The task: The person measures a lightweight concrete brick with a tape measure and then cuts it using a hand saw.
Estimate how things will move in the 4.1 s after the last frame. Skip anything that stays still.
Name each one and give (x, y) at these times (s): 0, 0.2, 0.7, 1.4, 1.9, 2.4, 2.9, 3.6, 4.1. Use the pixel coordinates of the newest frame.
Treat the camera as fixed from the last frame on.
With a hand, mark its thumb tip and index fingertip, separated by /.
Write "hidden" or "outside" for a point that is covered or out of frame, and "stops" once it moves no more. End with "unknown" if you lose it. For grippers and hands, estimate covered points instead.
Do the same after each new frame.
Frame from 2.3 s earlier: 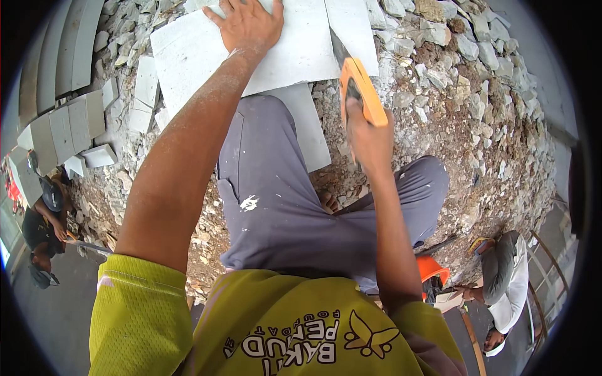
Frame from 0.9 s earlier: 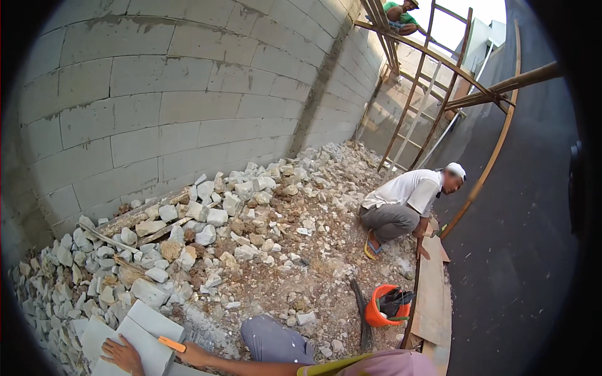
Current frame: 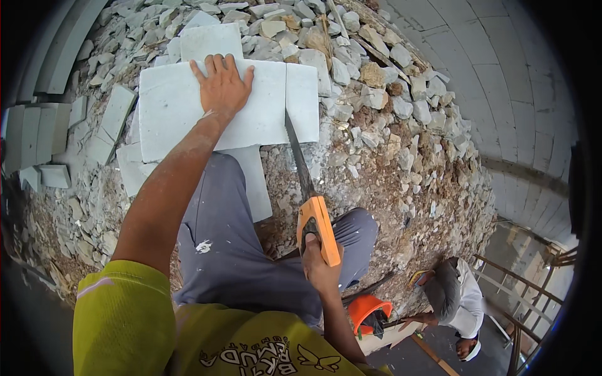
hand saw with orange handle: (312, 207) (302, 150) (320, 226) (302, 165) (314, 228) (319, 214) (313, 146) (306, 191) (306, 146)
left hand: (249, 68)/(227, 60) (253, 72)/(232, 64) (250, 74)/(224, 60) (251, 71)/(226, 60) (244, 73)/(218, 59) (253, 68)/(228, 57) (269, 67)/(244, 53) (248, 67)/(223, 57) (264, 74)/(236, 60)
right hand: (308, 229)/(303, 241) (298, 166)/(295, 182) (314, 254)/(313, 247) (298, 185)/(298, 203) (308, 242)/(302, 236) (318, 238)/(310, 232) (308, 160)/(305, 177) (300, 218)/(297, 227) (301, 167)/(303, 185)

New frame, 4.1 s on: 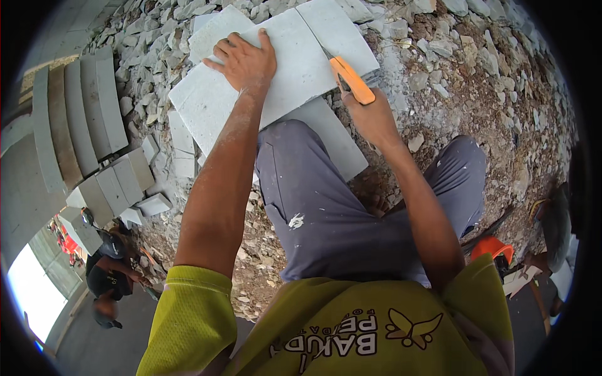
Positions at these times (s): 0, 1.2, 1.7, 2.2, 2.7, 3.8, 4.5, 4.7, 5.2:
hand saw with orange handle: (346, 75) (349, 90) (359, 127) (379, 157) (354, 88) (341, 88) (361, 90) (360, 95) (356, 82)
white lightweight concrete brick with saw cut: (275, 71) (275, 71) (275, 71) (275, 71) (275, 71) (275, 71) (275, 71) (275, 71) (261, 87)
left hand: (264, 33)/(231, 38) (255, 32)/(223, 37) (241, 41)/(211, 48) (240, 41)/(209, 48) (252, 31)/(220, 37) (246, 47)/(221, 52) (257, 42)/(228, 45) (242, 67)/(205, 66) (194, 115)/(212, 114)
right hand: (352, 99)/(365, 118) (347, 112)/(361, 133) (357, 160)/(361, 171) (373, 190)/(375, 200) (348, 107)/(356, 123) (365, 146)/(375, 170) (376, 117)/(387, 138) (371, 119)/(377, 134) (367, 105)/(377, 116)

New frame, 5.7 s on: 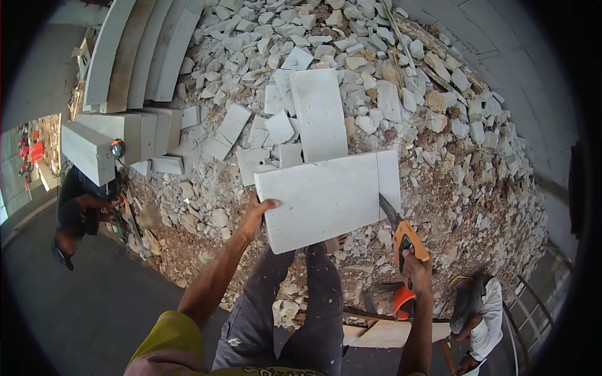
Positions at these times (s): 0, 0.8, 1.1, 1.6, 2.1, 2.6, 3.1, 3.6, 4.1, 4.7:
hand saw with orange handle: (404, 232) (201, 6) hidden hidden hidden hidden (86, 15) (78, 22) (76, 24) (93, 5)
white lightweight concrete brick with saw cut: (329, 199) (186, 101) (109, 52) (112, 15) (128, 15) (121, 3) (117, 1) outside outside (126, 7)
left hand: (277, 203)/(276, 190) (123, 169)/(141, 160) (76, 117)/(93, 114) (73, 51)/(83, 51) (88, 38)/(98, 45) (102, 22)/(97, 27) (110, 13)/(106, 15) (113, 21)/(108, 3) (103, 17)/(104, 11) (95, 28)/(88, 36)
right hand: (406, 251)/(409, 255) (168, 15)/(221, 3) unknown

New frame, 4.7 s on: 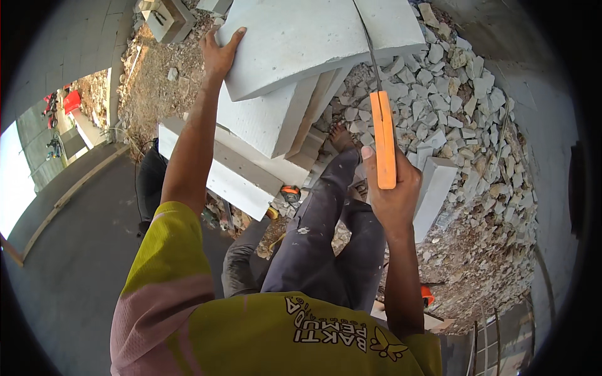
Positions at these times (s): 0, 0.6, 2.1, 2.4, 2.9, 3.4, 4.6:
hand saw with orange handle: (380, 118) (379, 113) outside hidden outside outside outside
white lightweight concrete brick with saw cut: (320, 33) (320, 32) outside outside outside stops
left hand: (247, 32)/(214, 27) (239, 66)/(245, 68) (252, 25)/(261, 31) (267, 21)/(271, 29) outside (345, 10)/outside unknown
right hand: (359, 151)/(370, 160) (358, 161)/(374, 161) (400, 35)/(425, 55) outside outside outside outside

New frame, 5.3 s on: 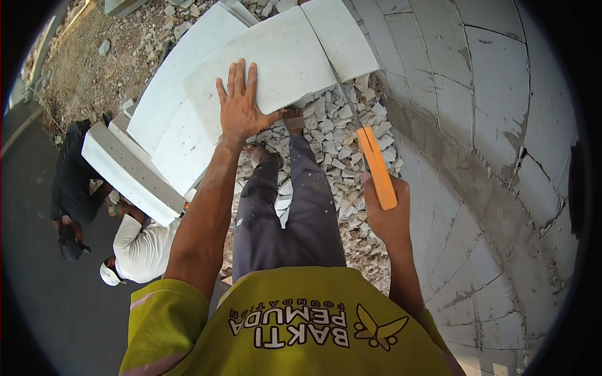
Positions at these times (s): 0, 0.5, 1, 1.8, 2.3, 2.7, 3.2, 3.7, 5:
hand saw with orange handle: (369, 146) (374, 155) (357, 97) (352, 110) (341, 101) (356, 113) (349, 64) (355, 93) (380, 161)
left hand: (279, 111)/(256, 62) (281, 110)/(256, 62) (284, 111)/(262, 61) (278, 108)/(257, 60) (294, 97)/(274, 51) (301, 99)/(279, 54) (311, 106)/(289, 59) unknown
right hand: (361, 164)/(362, 171) (370, 169)/(372, 182) (355, 123)/(361, 137) (348, 141)/(350, 145) (334, 119)/(337, 125) (350, 144)/(353, 149) (360, 125)/(363, 140) (359, 122)/(364, 138) (373, 182)/(375, 200)

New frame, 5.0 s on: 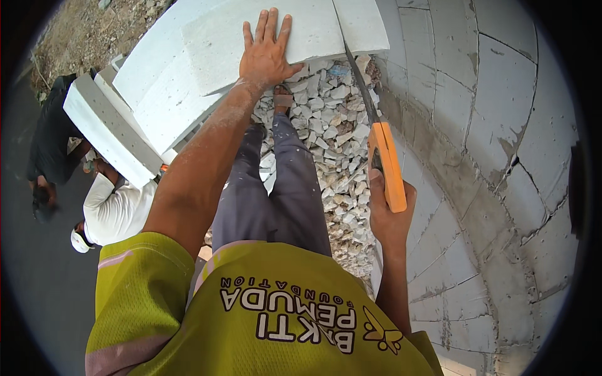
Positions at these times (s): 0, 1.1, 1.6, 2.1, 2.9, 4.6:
hand saw with orange handle: (380, 139) (365, 110) (371, 149) (363, 112) (358, 115) (355, 88)
right hand: (371, 159)/(370, 178) (362, 137)/(362, 157) (360, 173)/(356, 185) (357, 145)/(355, 150) (351, 139)/(351, 144) (341, 131)/(341, 131)

